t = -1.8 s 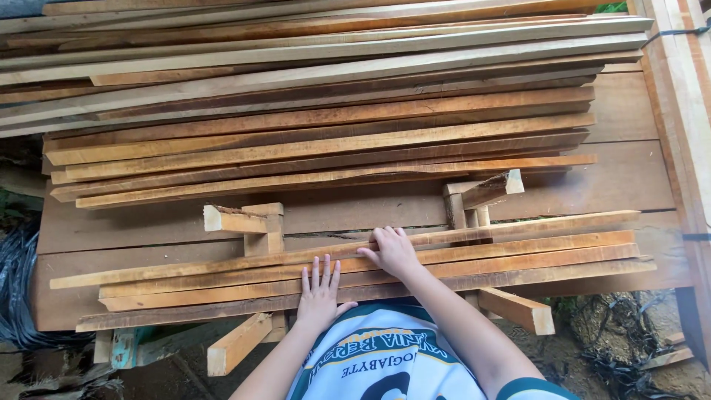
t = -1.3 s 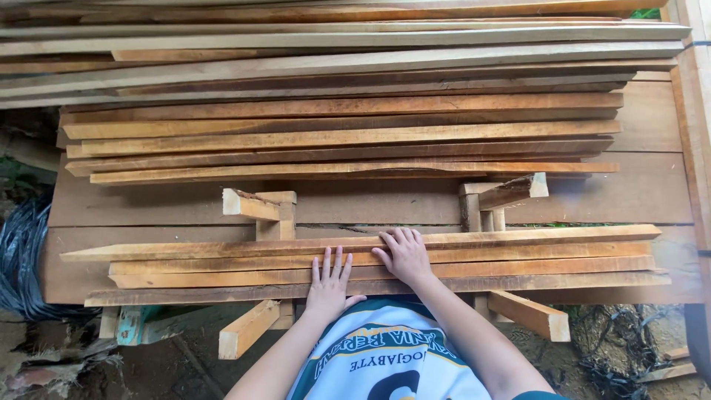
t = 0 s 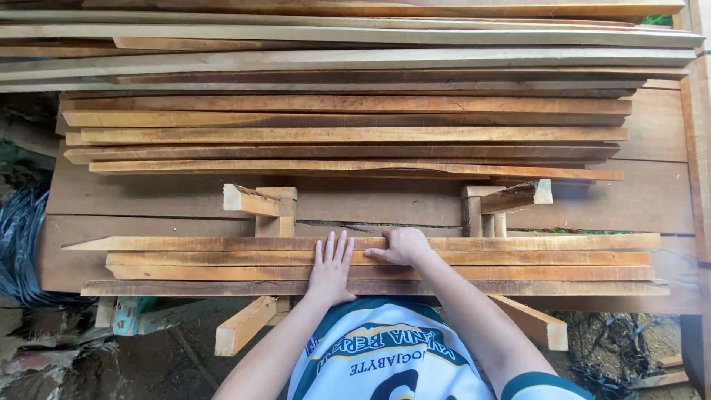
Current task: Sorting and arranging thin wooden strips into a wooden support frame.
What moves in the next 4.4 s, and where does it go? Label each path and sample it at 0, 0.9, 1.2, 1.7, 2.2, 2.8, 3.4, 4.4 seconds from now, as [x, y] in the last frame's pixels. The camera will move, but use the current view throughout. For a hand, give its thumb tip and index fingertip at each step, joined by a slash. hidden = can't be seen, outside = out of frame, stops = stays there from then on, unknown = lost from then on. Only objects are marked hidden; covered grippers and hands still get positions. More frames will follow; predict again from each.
pale wooden strip with pointed end: [364, 243] [370, 249] [365, 266] [369, 289] [368, 285] [365, 285] [367, 283] [366, 233]
orange-brown wooden strip: [372, 258] [372, 258] [372, 258] [372, 258] [372, 258] [377, 254] [381, 257] [387, 250]
left hand: [350, 299]/[351, 240] [358, 267]/[346, 237] [346, 272]/[349, 253] [354, 295]/[347, 273] [351, 297]/[349, 274] [375, 256]/[362, 246] [373, 258]/[362, 243] [360, 241]/[359, 239]
right hand: [365, 252]/[388, 246] [382, 256]/[393, 244] [393, 272]/[395, 254] [402, 289]/[410, 270] [404, 292]/[408, 273] [398, 296]/[407, 279] [399, 295]/[401, 276] [394, 232]/[397, 221]

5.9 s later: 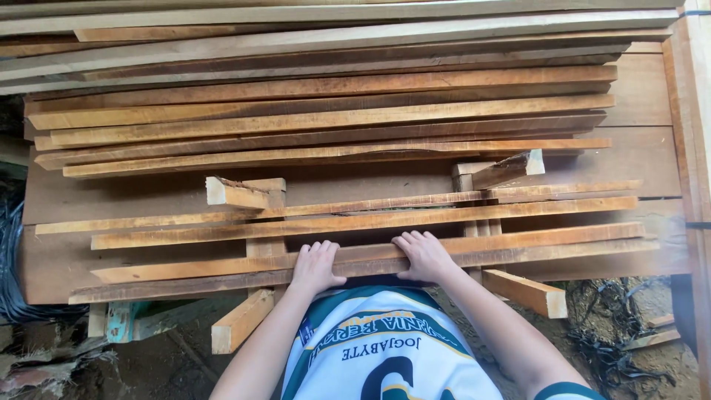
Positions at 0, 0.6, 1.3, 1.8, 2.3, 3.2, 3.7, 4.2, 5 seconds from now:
pale wooden strip with pointed end: [344, 207] [344, 207] [344, 207] [344, 207] [344, 207] [344, 207] [344, 207] [344, 207] [343, 228]
orange-brown wooden strip: [364, 222] [364, 222] [364, 222] [364, 222] [364, 222] [364, 222] [364, 222] [361, 217] [362, 238]
orange wooden strip with angled end: [367, 253] [361, 262] [369, 266] [372, 266] [370, 272] stops
wooden strip with dark brown side: [364, 268] [364, 250] [361, 230] [363, 249] [367, 255] stops
right hand: [399, 277]/[396, 241] [394, 271]/[398, 249] [387, 266]/[392, 245] [389, 261]/[399, 238] [381, 265]/[402, 253] [375, 263]/[395, 252] [373, 266]/[386, 243] [379, 230]/[380, 209] [368, 237]/[379, 231]

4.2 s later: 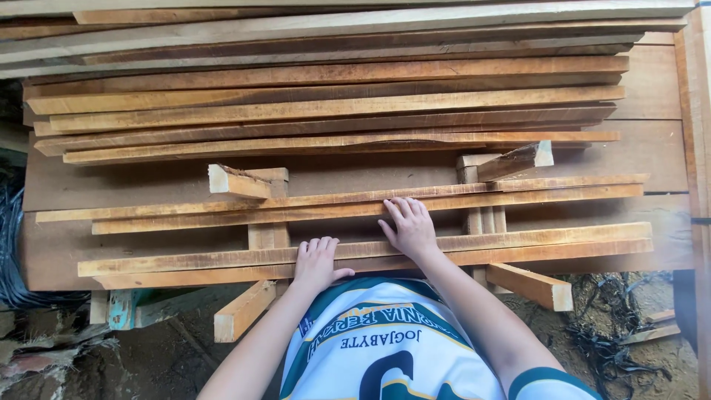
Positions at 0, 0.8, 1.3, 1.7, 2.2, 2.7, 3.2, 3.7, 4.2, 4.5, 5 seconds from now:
pale wooden strip with pointed end: [347, 198] [347, 218] [351, 196] [351, 196] [351, 196] [362, 209] [358, 218] stops
orange-brown wooden strip: [367, 208] [367, 231] [362, 231] [368, 233] [377, 237] [375, 231] stops
left hand: [350, 274]/[336, 242] [353, 272]/[340, 232] [350, 252]/[335, 224] [354, 250]/[338, 234] [352, 256]/[348, 231] [349, 251]/[336, 205] [346, 252]/[335, 214] [355, 251]/[334, 215] [356, 255]/[338, 220] stops
right hand: [383, 221]/[385, 200] [372, 228]/[383, 222] [370, 234]/[377, 222] [370, 248]/[391, 235] [377, 224]/[382, 214] [375, 211]/[385, 206] [364, 227]/[388, 221] [366, 222]/[387, 216] [362, 221]/[386, 220] [353, 224]/[376, 219] [360, 223]/[382, 216]

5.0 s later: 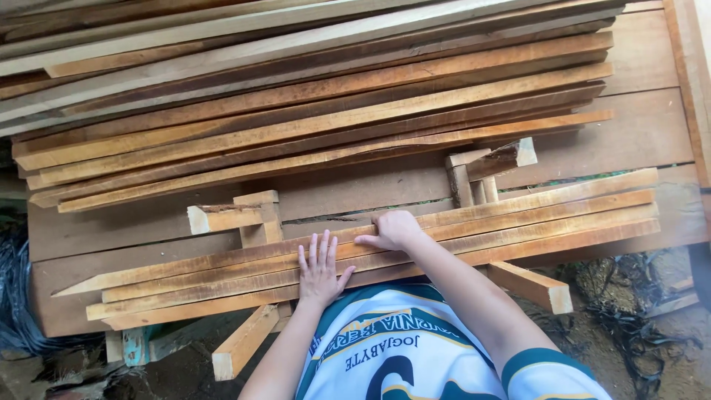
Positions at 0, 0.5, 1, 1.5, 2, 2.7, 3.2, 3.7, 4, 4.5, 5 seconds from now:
pale wooden strip with pointed end: [355, 233] [358, 235] [352, 237] [346, 259] stops
left hand: [354, 268]/[335, 238] [362, 287]/[341, 241] [349, 288]/[340, 242] [351, 291]/[342, 233] [350, 289]/[345, 231] [359, 292]/[345, 230] [366, 271]/[352, 236] [366, 269]/[355, 238] [365, 266]/[355, 237] [367, 284]/[357, 254] [364, 270]/[354, 256]
right hand: [356, 240]/[378, 229] [350, 247]/[371, 231] [352, 251]/[370, 229] [379, 280]/[383, 225] [377, 235]/[389, 220] [379, 234]/[386, 215] [392, 263]/[394, 247] stops

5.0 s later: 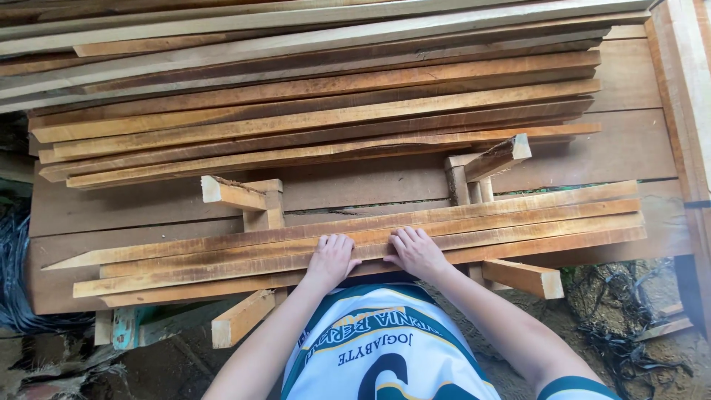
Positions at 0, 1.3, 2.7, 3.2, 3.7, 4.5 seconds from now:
wooden strip with dark brown side: [364, 252] [348, 224] [349, 221] [348, 231] [351, 227] [354, 226]
left hand: [359, 263]/[350, 248] [351, 237]/[347, 219] [358, 255]/[336, 217] [354, 289]/[339, 236] [344, 285]/[343, 241] [332, 270]/[346, 239]
right hand: [384, 256]/[393, 240] [381, 235]/[382, 215] [356, 236]/[369, 212] [350, 237]/[371, 224] [354, 225]/[374, 223] [352, 233]/[375, 224]

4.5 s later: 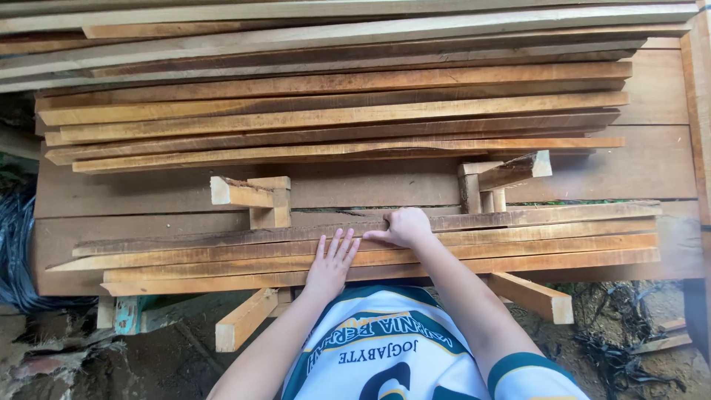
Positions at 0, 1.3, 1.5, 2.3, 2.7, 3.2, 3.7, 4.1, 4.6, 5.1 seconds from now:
long whitish wooden strip: [336, 36] [336, 36] [336, 36] [336, 36] [336, 36] [336, 36] [336, 36] [336, 36] [353, 50] [374, 107]
left hand: [342, 270]/[357, 240] [352, 285]/[359, 237] [353, 284]/[357, 234] [358, 285]/[361, 228] [361, 286]/[362, 228] [363, 286]/[360, 227] [364, 233]/[355, 220] [346, 124]/[341, 109] [285, 79]/[281, 48] [328, 128]/[328, 102]
right hand: [366, 236]/[389, 227] [367, 236]/[395, 230] [368, 236]/[395, 231] [370, 234]/[390, 221] [371, 218]/[391, 229] [368, 215]/[391, 228] [376, 213]/[386, 217] [416, 110]/[428, 87] [410, 68]/[421, 27] [421, 124]/[433, 101]

